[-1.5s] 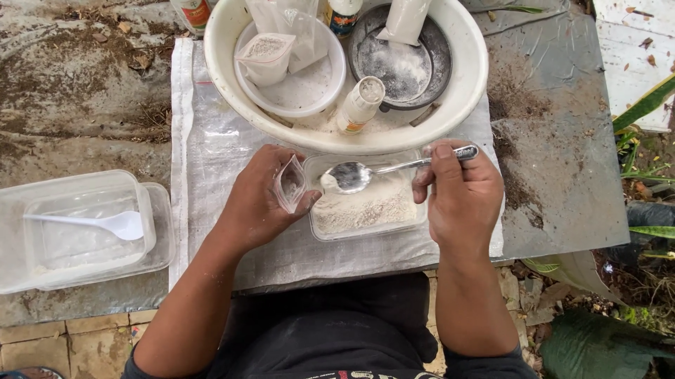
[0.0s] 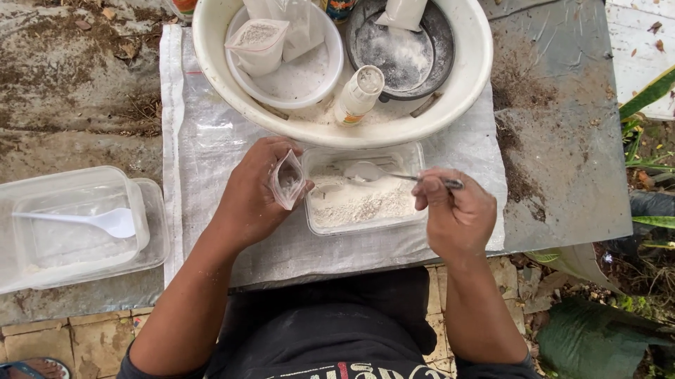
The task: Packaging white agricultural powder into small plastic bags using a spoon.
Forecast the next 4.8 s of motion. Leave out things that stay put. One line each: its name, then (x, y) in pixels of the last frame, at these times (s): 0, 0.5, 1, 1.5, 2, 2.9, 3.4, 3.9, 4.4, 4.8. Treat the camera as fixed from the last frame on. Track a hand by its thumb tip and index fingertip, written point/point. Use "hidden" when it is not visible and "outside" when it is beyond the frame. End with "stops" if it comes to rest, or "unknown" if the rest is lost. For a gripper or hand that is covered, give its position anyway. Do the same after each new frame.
metal spoon: (401, 177) (369, 177) (375, 170) (382, 167) (311, 194) (378, 168) (332, 184) (370, 170) (343, 182) (399, 174)
small clear zip bag: (287, 180) (288, 184) (287, 183) (288, 183) (288, 186) (286, 181) (289, 182) (288, 180) (288, 181) (304, 187)
left hand: (310, 184)/(297, 157) (313, 188)/(301, 162) (310, 189)/(299, 161) (309, 189)/(298, 160) (312, 194)/(301, 160) (308, 186)/(295, 159) (307, 187)/(294, 160) (306, 187)/(295, 158) (306, 186)/(291, 157) (339, 234)/(299, 156)
right hand: (422, 178)/(412, 188) (392, 167)/(381, 179) (398, 158)/(384, 171) (416, 156)/(404, 159) (322, 199)/(318, 197) (414, 153)/(400, 159) (356, 188)/(349, 191) (402, 158)/(388, 169) (374, 189)/(367, 188) (423, 170)/(432, 167)

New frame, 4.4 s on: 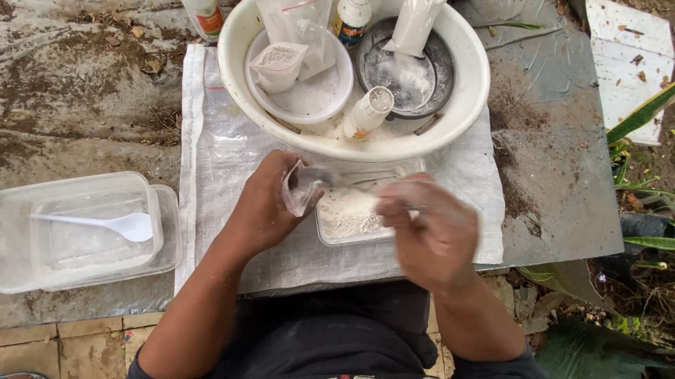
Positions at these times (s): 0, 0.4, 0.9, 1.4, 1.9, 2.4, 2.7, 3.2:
metal spoon: (356, 188) (404, 185) (428, 171) stops
small clear zip bag: (301, 188) (323, 192) (455, 89) (445, 37) (492, 4) (492, 4) (436, 43) (432, 46)
left hand: (316, 195)/(303, 167) (352, 237)/(314, 164) (487, 75)/(465, 58) (394, 142)/(416, 117) (411, 65)/(454, 81) (399, 26)/(500, 36) (434, 20)/(477, 61) (514, 179)/(509, 208)
right hand: (386, 196)/(379, 195) (427, 182)/(435, 180) (457, 111)/(460, 105) (456, 23)/(469, 0) (471, 158)/(443, 102) (437, 99)/(453, 2) (436, 47)/(449, 5) (446, 27)/(447, 13)

